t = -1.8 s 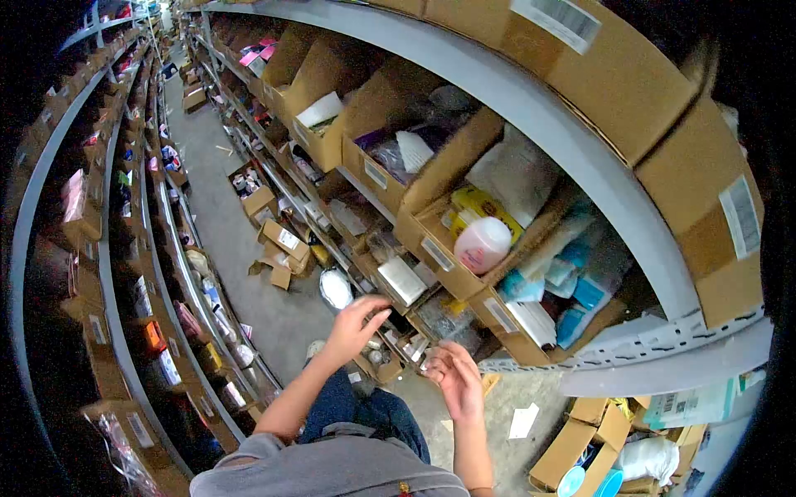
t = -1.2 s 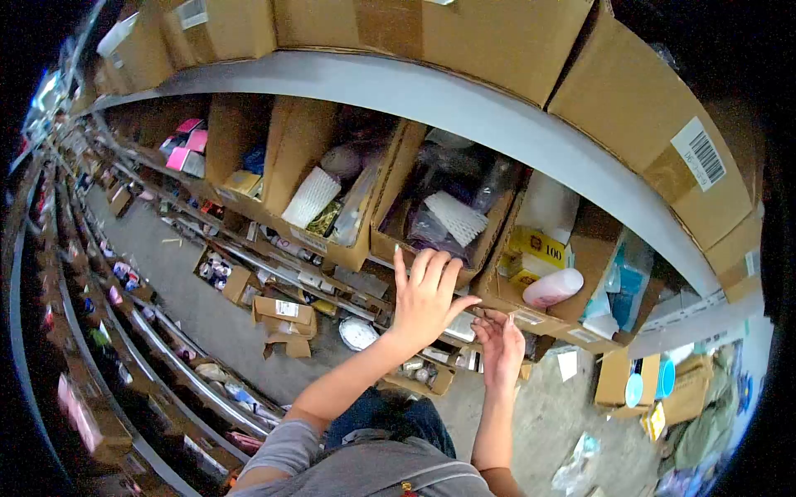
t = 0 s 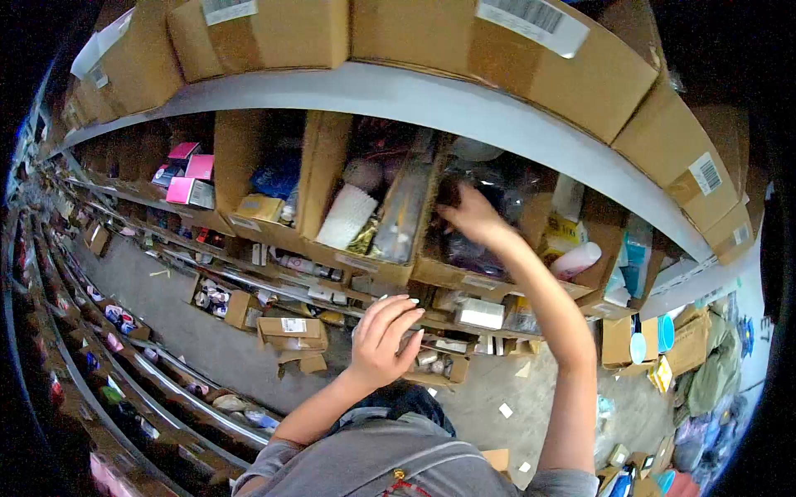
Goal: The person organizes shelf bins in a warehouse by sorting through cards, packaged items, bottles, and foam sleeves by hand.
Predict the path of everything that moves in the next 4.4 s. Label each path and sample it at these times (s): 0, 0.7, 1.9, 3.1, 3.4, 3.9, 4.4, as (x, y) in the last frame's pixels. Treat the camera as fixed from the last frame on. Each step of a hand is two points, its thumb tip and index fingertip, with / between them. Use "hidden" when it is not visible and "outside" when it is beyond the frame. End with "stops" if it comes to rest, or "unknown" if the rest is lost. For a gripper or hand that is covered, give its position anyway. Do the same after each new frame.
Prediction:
small stack of purple cards: hidden hidden (481, 185) (463, 204) stops
left hand: (419, 331)/(418, 310) (394, 330)/(395, 313) (414, 341)/(417, 330) (409, 342)/(411, 331) (411, 338)/(413, 329) (400, 339)/(400, 330) (397, 346)/(397, 336)
right hand: (436, 209)/(451, 187) (443, 227)/(443, 204) (507, 189)/(502, 180) (699, 346)/(705, 328) (699, 342)/(704, 323) (488, 211)/(489, 196) (482, 219)/(470, 193)

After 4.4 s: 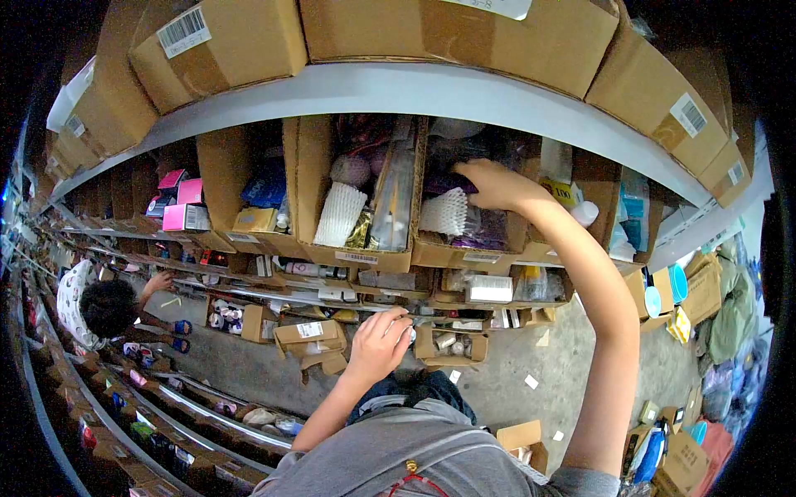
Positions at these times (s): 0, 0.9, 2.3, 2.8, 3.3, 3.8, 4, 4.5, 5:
small stack of purple cards: (448, 184) hidden (435, 297) (409, 292) (418, 301) (402, 304) (398, 304) (415, 294) (432, 275)
small stack of purple cards: hidden hidden hidden hidden hidden hidden hidden (470, 177) (435, 267)
left hand: (409, 332)/(407, 323) (419, 332)/(417, 325) (384, 264)/(432, 264) (405, 282)/(429, 271) (424, 296)/(447, 291) (409, 299)/(429, 292) (405, 299)/(425, 292) (419, 289)/(443, 283) (421, 268)/(438, 252)
right hand: (472, 194)/(456, 171) (479, 181)/(477, 180) (469, 323)/(445, 310) (461, 273)/(452, 245) (437, 171)/(444, 170) (425, 172)/(425, 165) (429, 168)/(440, 166) (491, 170)/(504, 187) (469, 287)/(463, 293)

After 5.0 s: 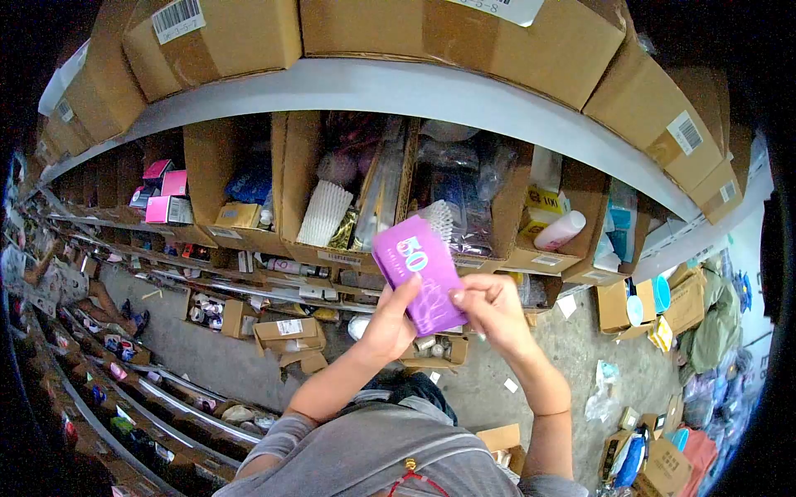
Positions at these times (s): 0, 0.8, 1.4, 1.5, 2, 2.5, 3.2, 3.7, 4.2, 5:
small stack of purple cards: (417, 280) (407, 309) (437, 317) (444, 321) (551, 323) (581, 317) (476, 215) (508, 222) stops
small stack of purple cards: (419, 271) (410, 308) (440, 317) (448, 321) (558, 322) (589, 317) (479, 216) (512, 223) hidden hidden
clear plastic packet: (468, 211) (468, 211) (468, 211) (468, 211) (468, 211) (468, 211) (468, 211) (468, 211) (468, 211) (460, 178)
left hand: (406, 272)/(423, 256) (430, 320)/(425, 291) (433, 349)/(433, 303) (443, 356)/(446, 307) (552, 357)/(546, 311) (566, 336)/(550, 304) (532, 336)/(530, 314) (521, 337)/(520, 318) (493, 198)/(489, 180) (449, 191)/(434, 192)
right hand: (453, 294)/(447, 299) (398, 316)/(399, 282) (430, 323)/(430, 304) (438, 327)/(437, 310) (564, 340)/(564, 275) (588, 321)/(581, 277) (480, 200)/(473, 201) (514, 219)/(517, 228) (574, 255)/(565, 239) (573, 314)/(565, 310)

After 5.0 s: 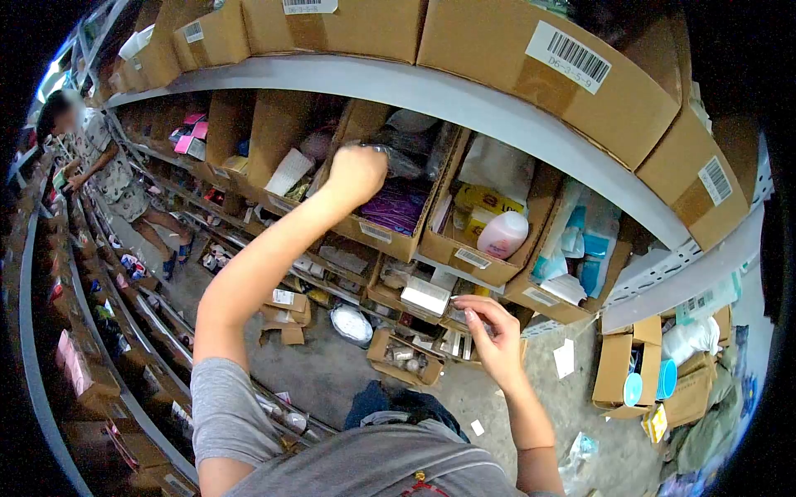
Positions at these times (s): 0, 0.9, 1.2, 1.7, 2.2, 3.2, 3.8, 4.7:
large bunch of purple cards: (396, 205) (397, 213) (396, 215) (391, 217) (394, 213) (370, 239) (375, 277) (470, 286)
clear plastic packet: (392, 159) (393, 168) (393, 167) (391, 165) (379, 167) (381, 200) stops
left hand: (380, 169)/(367, 168) (379, 202)/(406, 192) (387, 195)/(409, 191) (395, 198)/(399, 198) (378, 203)/(401, 196) (335, 245)/(371, 225) (354, 315)/(392, 289) (427, 233)/(458, 253)
right hand: (470, 314)/(463, 307) (460, 321)/(453, 314) (455, 322)/(448, 316) (450, 329)/(444, 323) (445, 342)/(438, 337) (419, 228)/(380, 236) (413, 257)/(398, 242) (495, 276)/(504, 250)

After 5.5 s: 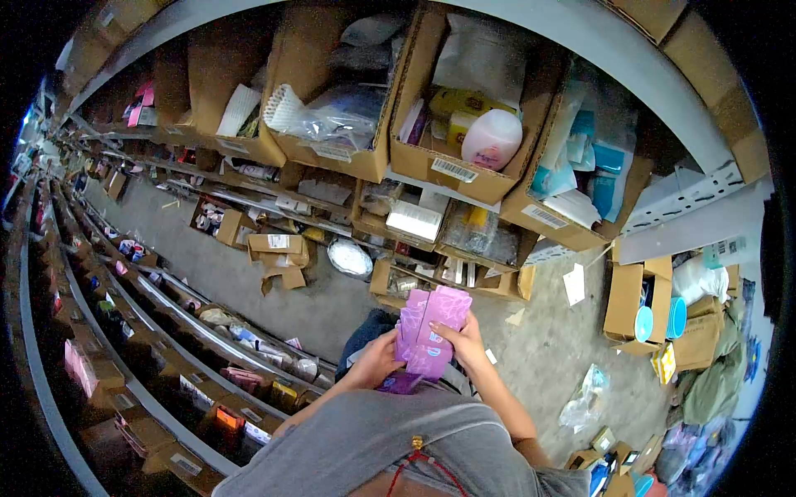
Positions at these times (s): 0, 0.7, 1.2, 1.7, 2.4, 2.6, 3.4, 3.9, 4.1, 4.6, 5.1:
large bunch of purple cards: (429, 333) (451, 296) (431, 270) (426, 256) (423, 235) (425, 231) (420, 256) (430, 256) (428, 254) (417, 250) (407, 253)
left hand: (396, 330)/(416, 328) (391, 388)/(413, 364) (380, 271)/(406, 263) (375, 227)/(429, 231) (410, 222)/(434, 224) (415, 223)/(436, 228) (363, 221)/(425, 220) (397, 243)/(430, 238) (401, 254)/(426, 241) (401, 246)/(410, 233) (389, 250)/(389, 237)
right hand: (434, 325)/(440, 304) (460, 290)/(467, 269) (442, 260)/(452, 236) (430, 246)/(442, 216) (420, 236)/(432, 205) (422, 234)/(444, 188) (452, 222)/(446, 202) (477, 224)/(467, 202) (461, 228)/(470, 201) (452, 238)/(462, 211) (456, 245)/(449, 234)

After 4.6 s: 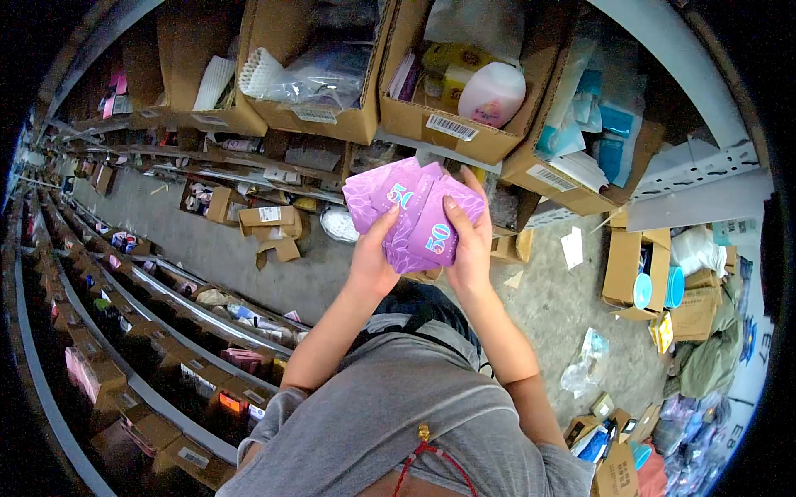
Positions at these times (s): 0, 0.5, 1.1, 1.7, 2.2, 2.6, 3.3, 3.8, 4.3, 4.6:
large bunch of purple cards: (413, 215) (402, 219) (400, 228) (404, 223) (406, 227) (411, 233) (404, 237) (403, 236) (398, 238) (395, 237)
left hand: (395, 211)/(405, 197) (383, 216)/(382, 202) (402, 240)/(387, 210) (392, 226)/(375, 205) (399, 227)/(396, 213) (396, 228)/(395, 214) (404, 242)/(398, 224) (394, 247)/(383, 224) (390, 240)/(384, 226) (388, 233)/(381, 219)
right hand: (451, 201)/(461, 172) (455, 209)/(447, 197) (442, 210)/(440, 194) (454, 216)/(457, 204) (431, 229)/(446, 206) (442, 231)/(461, 192) (426, 225)/(429, 207) (452, 219)/(462, 198) (429, 227)/(428, 212) (427, 227)/(419, 211)

